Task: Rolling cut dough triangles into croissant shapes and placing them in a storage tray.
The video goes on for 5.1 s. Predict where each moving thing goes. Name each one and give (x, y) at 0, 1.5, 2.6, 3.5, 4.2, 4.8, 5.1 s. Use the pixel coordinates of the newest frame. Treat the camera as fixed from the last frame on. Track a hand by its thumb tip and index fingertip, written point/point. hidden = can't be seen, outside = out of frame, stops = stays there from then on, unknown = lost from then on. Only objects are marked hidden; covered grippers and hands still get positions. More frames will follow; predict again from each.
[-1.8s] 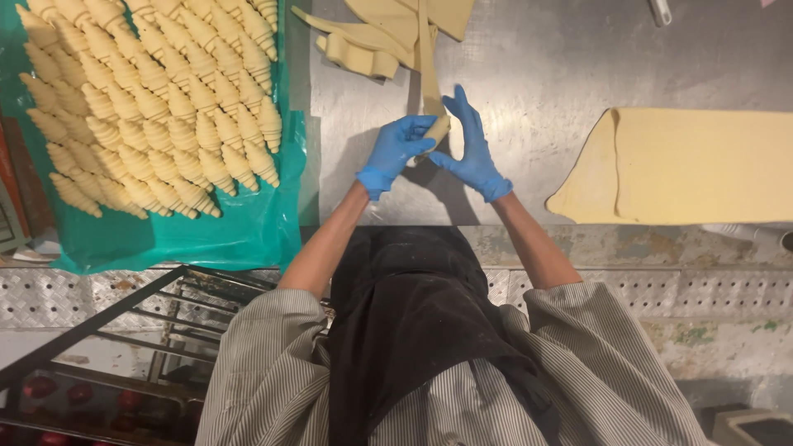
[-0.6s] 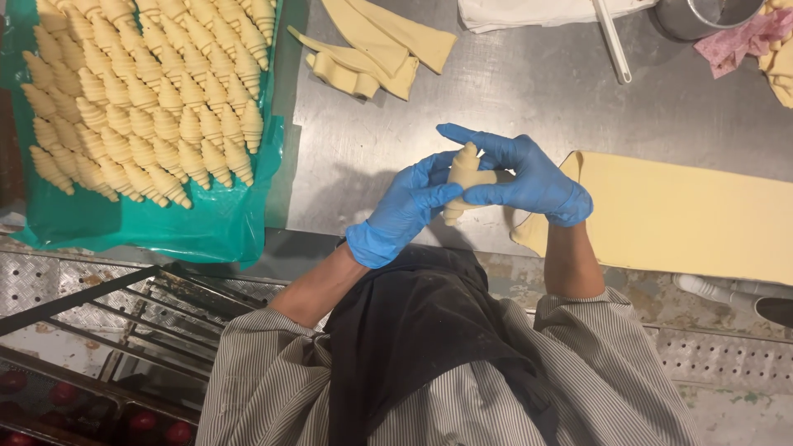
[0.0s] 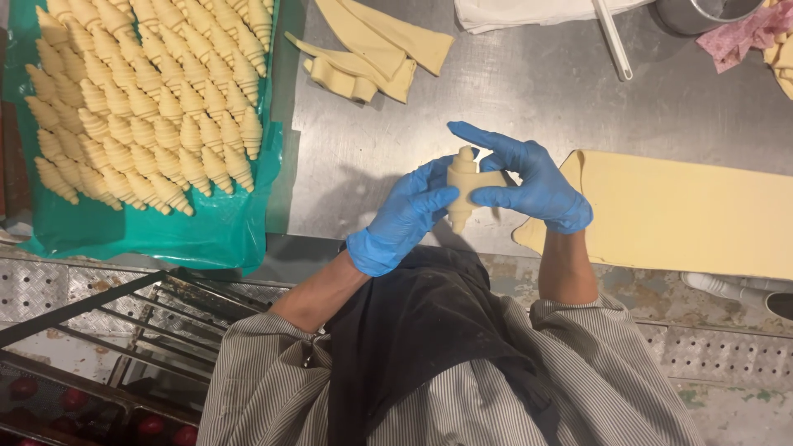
right hand: (471, 202)/(461, 126) (482, 197)/(481, 124) (486, 193)/(485, 124) (493, 190)/(495, 126) (491, 191)/(496, 126) (492, 188)/(501, 123) (493, 181)/(502, 120)

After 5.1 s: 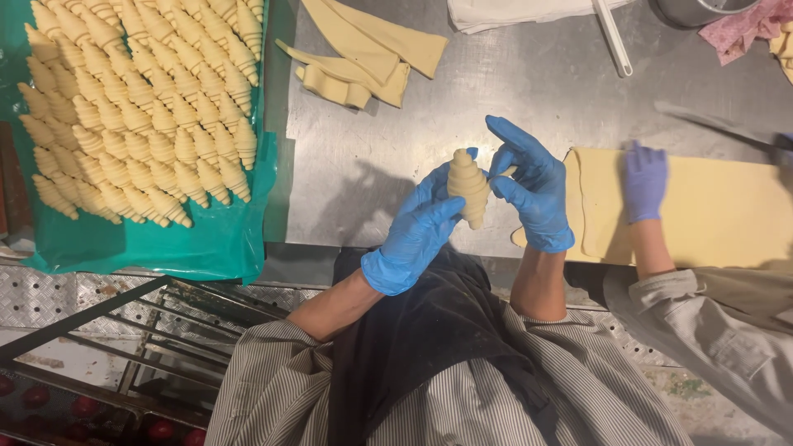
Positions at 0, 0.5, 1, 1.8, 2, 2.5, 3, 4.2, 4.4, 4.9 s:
rolled dough croissant: (467, 188) (465, 186) (468, 183) (348, 181) (224, 202) (211, 205) (187, 221) stops
dough triangle for a croissant: (409, 43) (409, 43) (409, 43) (409, 43) (409, 43) (409, 43) (433, 62) (378, 149) stops
left hand: (456, 201)/(466, 162) (458, 203)/(466, 158) (458, 201)/(462, 156) (344, 195)/(338, 175) (245, 207)/(221, 202) (229, 205)/(200, 205) (229, 216)/(227, 205) (376, 149)/(372, 165) (384, 151)/(381, 162) (376, 154)/(379, 159)
right hand: (488, 185)/(496, 123) (485, 183)/(492, 123) (487, 178)/(499, 118) (378, 150)/(376, 105) (374, 140)/(374, 104) (439, 120)/(436, 123) (455, 73)/(464, 85) (390, 133)/(383, 131) (395, 138)/(390, 135) (394, 139)/(388, 140)

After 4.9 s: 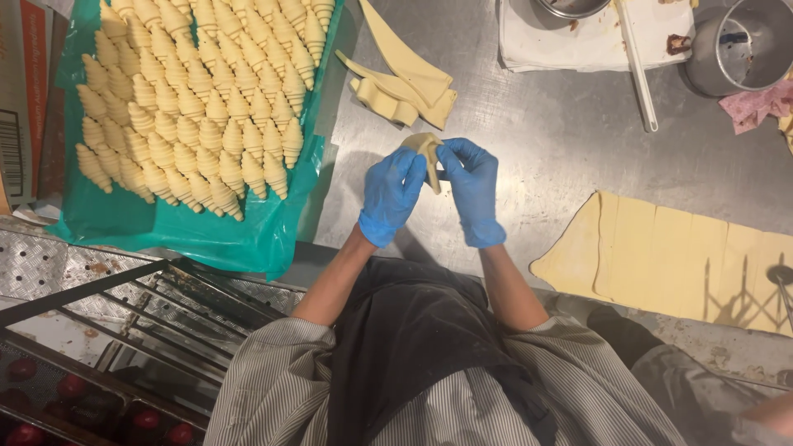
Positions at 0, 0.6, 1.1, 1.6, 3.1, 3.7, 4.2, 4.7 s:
dough triangle for a croissant: (425, 154) (379, 156) (318, 175) (361, 169) (421, 207) (431, 189) (432, 193) (429, 205)
flat dough triangle: hidden (423, 139) outside (417, 73) stops
left hand: (424, 159)/(424, 164) (354, 156)/(362, 147) (292, 195)/(293, 180) (353, 185)/(347, 157) (428, 287)/(421, 236) (430, 288)/(425, 238) (432, 291)/(427, 240) (406, 280)/(393, 219)
right hand: (441, 148)/(434, 148) (455, 134)/(436, 129) outside (414, 145)/(415, 138) (432, 167)/(420, 169) (479, 55)/(467, 61) (493, 39)/(482, 41) (424, 255)/(451, 230)

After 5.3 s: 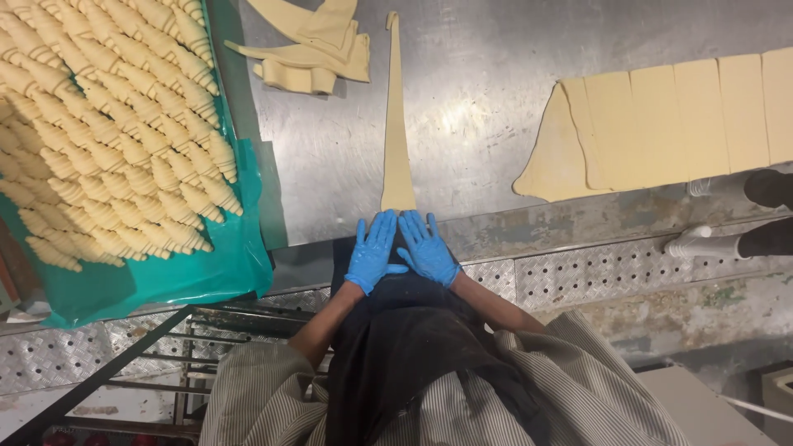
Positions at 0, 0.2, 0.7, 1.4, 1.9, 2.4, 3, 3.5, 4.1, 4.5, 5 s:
dough triangle for a croissant: (398, 167) (399, 166) (395, 156) (394, 156) (394, 156) (396, 151) (400, 155) (401, 152) (407, 143) (402, 170) (400, 196)
left hand: (404, 269)/(392, 217) (406, 267)/(395, 215) (412, 258)/(393, 198) (413, 249)/(395, 194) (412, 244)/(394, 186) (403, 204)/(397, 169) (396, 173)/(398, 157) (399, 171)/(401, 157) (400, 148)/(403, 126) (398, 178)/(401, 148) (391, 212)/(400, 175)
right hand: (399, 251)/(403, 218) (397, 246)/(402, 213) (397, 229)/(401, 197) (398, 223)/(401, 190) (399, 219)/(401, 186) (400, 189)/(398, 172) (400, 177)/(402, 158) (403, 171)/(402, 152) (399, 161)/(405, 94) (405, 179)/(380, 123) (409, 212)/(381, 148)

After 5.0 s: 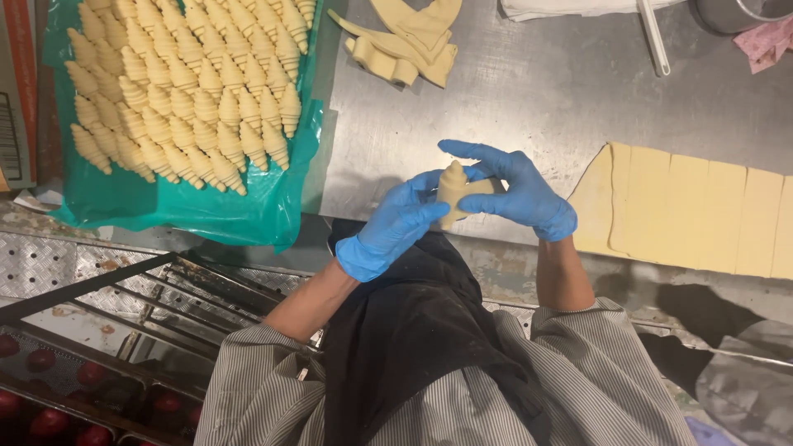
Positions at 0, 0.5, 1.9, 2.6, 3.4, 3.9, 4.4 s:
dough triangle for a croissant: (452, 192) (450, 202) (444, 211) stops
left hand: (441, 205)/(453, 173) (438, 216)/(449, 181) (436, 227)/(446, 187) (440, 228)/(451, 193) (440, 229)/(451, 186) stops
right hand: (460, 209)/(448, 143) (455, 219)/(442, 155) (457, 222)/(446, 160) (459, 219)/(451, 161) (462, 220)/(456, 161) stops

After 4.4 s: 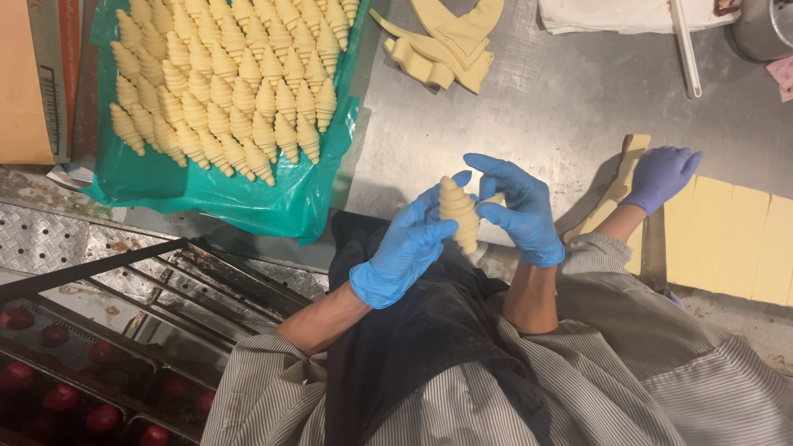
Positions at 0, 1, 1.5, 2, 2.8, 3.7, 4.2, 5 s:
dough triangle for a croissant: (458, 213) (453, 206) (412, 195) (273, 165) (274, 180) stops
flat dough triangle: (478, 25) (478, 25) (478, 25) (478, 25) (472, 14) (481, 16) (471, 63) (414, 194)
left hand: (452, 227)/(461, 186) (449, 228)/(452, 181) (407, 213)/(405, 176) (289, 170)/(265, 159) (296, 199)/(296, 193) (357, 189)/(357, 181) (404, 173)/(414, 153) (390, 208)/(405, 192)
right hand: (472, 214)/(472, 161) (469, 207)/(472, 153) (410, 176)/(411, 122) (401, 134)/(400, 116) (436, 55)/(464, 9) (477, 19)/(478, 19) (489, 97)/(489, 83) (440, 147)/(426, 142)

